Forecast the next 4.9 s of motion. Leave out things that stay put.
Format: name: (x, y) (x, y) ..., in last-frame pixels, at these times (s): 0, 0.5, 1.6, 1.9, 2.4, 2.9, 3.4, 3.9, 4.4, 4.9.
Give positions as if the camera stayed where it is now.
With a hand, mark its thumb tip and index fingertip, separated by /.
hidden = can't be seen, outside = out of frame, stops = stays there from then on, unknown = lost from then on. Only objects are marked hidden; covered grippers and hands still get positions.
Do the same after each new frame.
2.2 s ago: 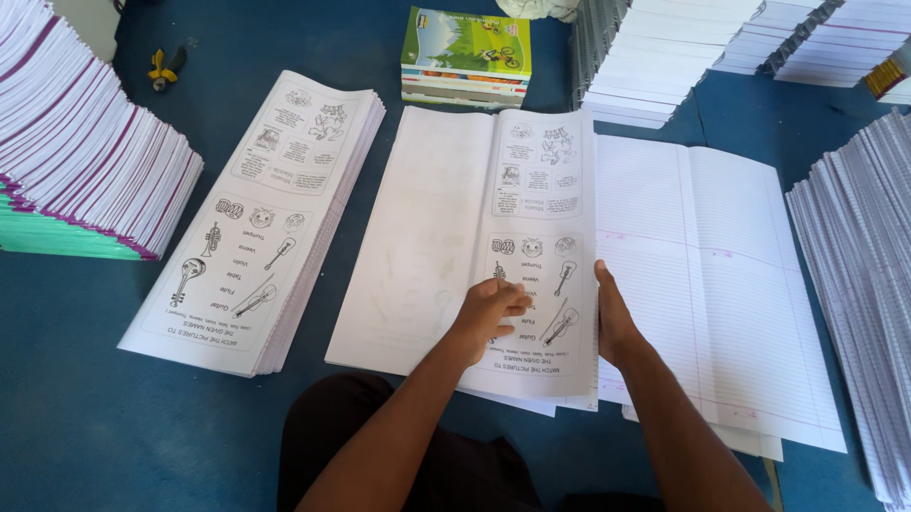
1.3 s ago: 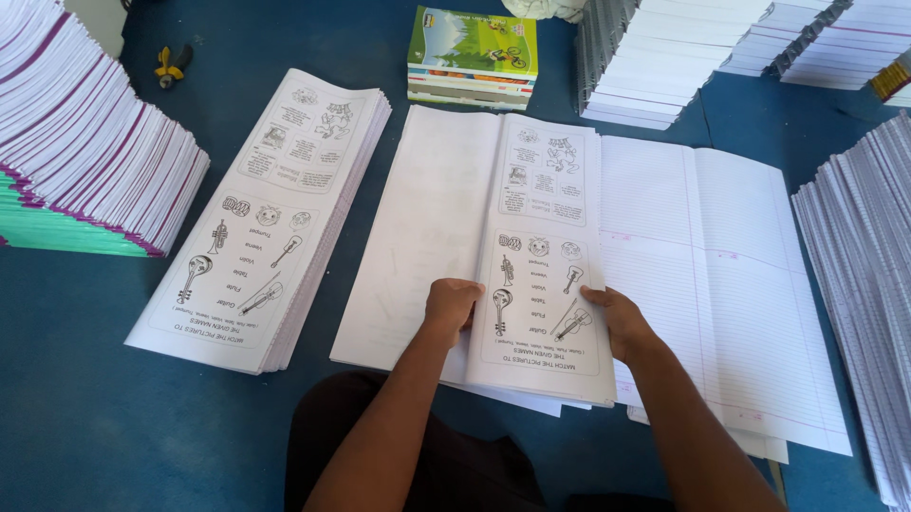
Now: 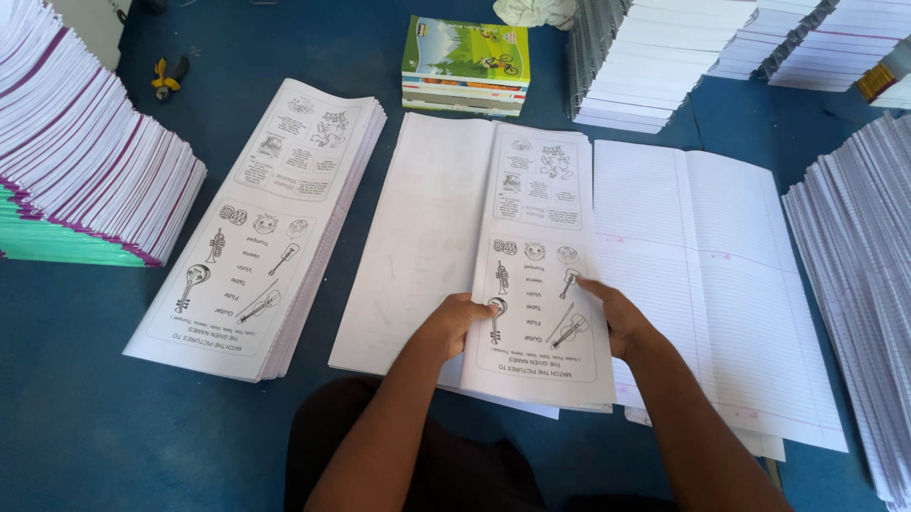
folded booklet with illustrated cover: (539, 247) (554, 254) (593, 151) (610, 137) (605, 150) (607, 149) (604, 146) (581, 149) (520, 131) (345, 157)
left hand: (497, 308)/(496, 305) (489, 290)/(496, 287) (528, 149)/(535, 132) (537, 160)/(544, 148) (513, 192)/(519, 182) (515, 210)/(518, 189) (508, 219)/(510, 207) (493, 251)/(493, 250) (423, 195)/(418, 198) (252, 206)/(257, 205)
right hand: (580, 281)/(569, 295) (587, 296)/(589, 289) (643, 205)/(653, 181) (651, 199)/(667, 172) (639, 215)/(652, 183) (640, 216)/(649, 181) (642, 212)/(651, 179) (631, 203)/(639, 172) (555, 165)/(560, 144) (377, 177)/(388, 162)

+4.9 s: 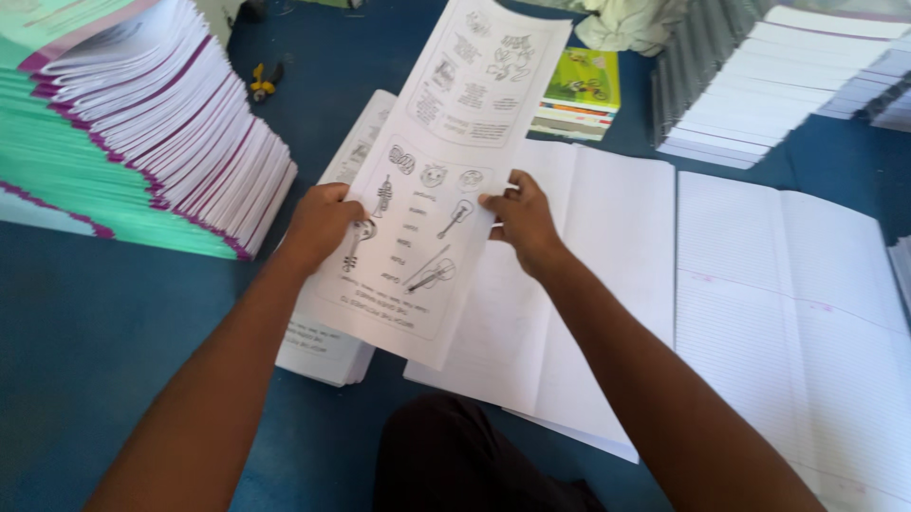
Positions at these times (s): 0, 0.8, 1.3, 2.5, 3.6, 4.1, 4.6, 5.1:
folded booklet with illustrated cover: (443, 171) (365, 223) (363, 225) (356, 213) stops
large ruled paper sheets: (786, 320) (786, 320) (786, 320) (786, 320) (786, 320) (756, 321) stops
left hand: (361, 213)/(363, 212) (288, 256)/(290, 252) (295, 259)/(273, 250) (478, 287)/(466, 248) (556, 402)/(561, 371) (559, 406)/(559, 368) (560, 418)/(564, 365) (571, 413)/(562, 377)
right hand: (483, 195)/(490, 180) (389, 252)/(400, 224) (390, 255)/(406, 238) (560, 313)/(570, 287) (707, 458)/(723, 427) (706, 451)/(715, 421) (730, 426)/(724, 427) (736, 427)/(760, 449)

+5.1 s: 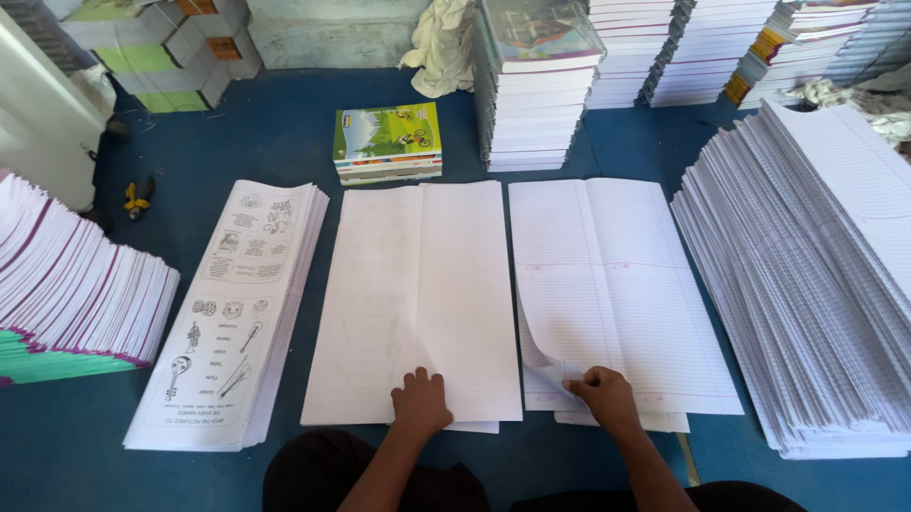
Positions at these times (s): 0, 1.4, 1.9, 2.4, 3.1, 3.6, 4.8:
large ruled paper sheets: (609, 287) (603, 297) (603, 296) (599, 293) (547, 296) stops
folded ruled paper section: (861, 199) (861, 199) outside (849, 203) (657, 284) (645, 291) (640, 291)
left hand: (441, 414)/(433, 387) (544, 354)/(539, 364) (545, 353)/(540, 361) (531, 339)/(525, 345) (507, 344)/(499, 354) (509, 345)/(503, 352) (528, 338)/(528, 340)
right hand: (563, 384)/(583, 396) (845, 260)/outside (861, 275)/(870, 278) (844, 219)/(858, 204) (676, 284)/(677, 276) (670, 314)/(685, 308) (668, 318)/(685, 294)

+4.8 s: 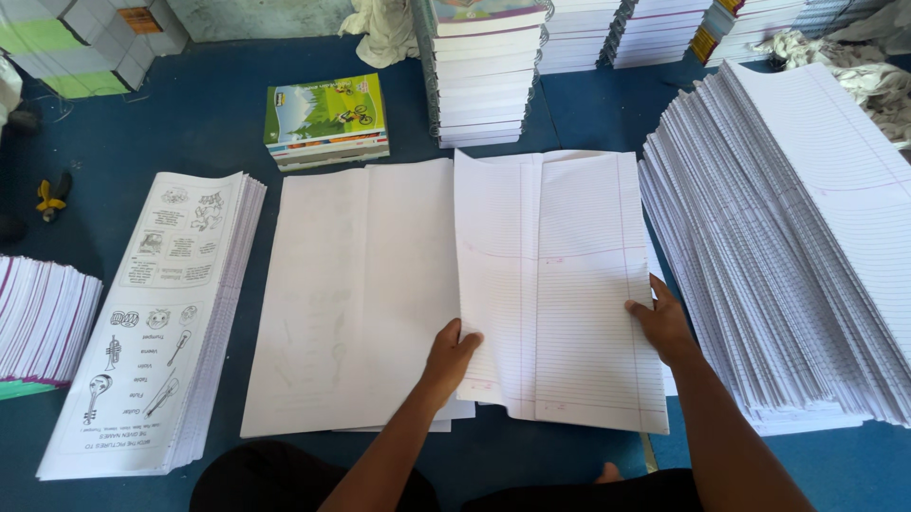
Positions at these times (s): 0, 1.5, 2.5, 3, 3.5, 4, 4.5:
illustrated cover sheet with blank back: (364, 289) (364, 289) (364, 289) (364, 289) (364, 289) (354, 298) (329, 300)
large ruled paper sheets: (505, 282) (578, 285) (577, 287) (579, 289) (569, 277) (476, 287) (425, 295)
left hand: (479, 336)/(480, 337) (521, 333)/(514, 329) (538, 331)/(536, 336) (536, 340)/(530, 344) (467, 341)/(469, 338) (282, 366)/(271, 361) (277, 372)/(249, 371)
right hand: (627, 304)/(646, 277) (623, 289)/(622, 302) (608, 301)/(622, 314) (605, 313)/(615, 313) (596, 300)/(607, 294) (499, 308)/(509, 301) (450, 310)/(457, 301)

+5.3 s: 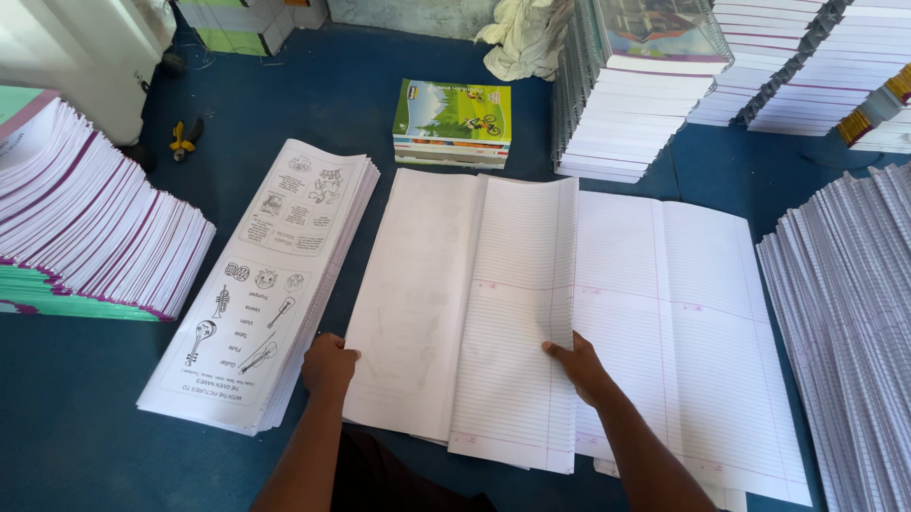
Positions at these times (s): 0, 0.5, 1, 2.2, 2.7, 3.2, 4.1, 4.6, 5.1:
illustrated cover sheet with blank back: (430, 299) (431, 298) (432, 296) (429, 300) (428, 300) (428, 299) (431, 290) (454, 292) (497, 298)
large ruled paper sheets: (520, 316) (519, 317) (521, 315) (520, 317) (521, 317) (520, 315) (517, 312) (520, 311) (540, 315)
left hand: (357, 353)/(342, 348) (357, 345)/(345, 343) (358, 347)/(345, 345) (349, 345)/(344, 352) (355, 359)/(342, 358) (347, 344)/(342, 347) (400, 335)/(409, 342) (435, 348)/(447, 349) (491, 366)/(492, 373)
right hand: (546, 344)/(552, 337) (545, 344)/(552, 337) (545, 344)/(552, 338) (544, 347)/(553, 340) (544, 347)/(552, 339) (544, 346)/(551, 339) (539, 340)/(548, 335) (541, 339)/(548, 334) (548, 324)/(552, 334)

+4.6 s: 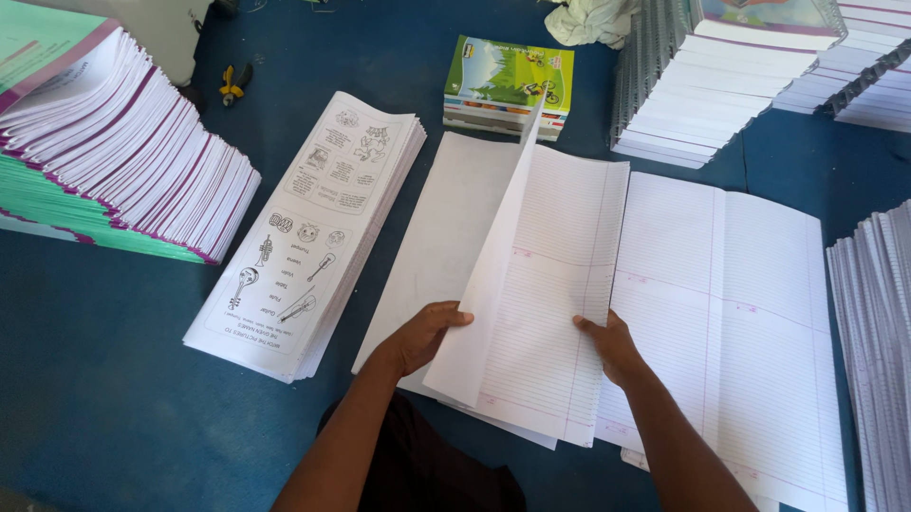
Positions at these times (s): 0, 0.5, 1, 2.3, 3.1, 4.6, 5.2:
illustrated cover sheet with blank back: (498, 260) (541, 271) (548, 272) (557, 280) (556, 276) (585, 248) (647, 163)
large ruled paper sheets: (558, 287) (579, 294) (586, 291) hidden hidden hidden hidden
left hand: (473, 314)/(483, 317) (526, 340)/(525, 346) (536, 347)/(531, 356) (490, 327)/(479, 312) (505, 328)/(511, 331) (523, 247)/(529, 246) (555, 206)/(564, 197)
right hand: (577, 318)/(584, 314) (588, 304)/(588, 315) (604, 301)/(586, 312) (577, 327)/(581, 321) (586, 313)/(604, 320) (615, 285)/(610, 278) (667, 236)/(668, 215)

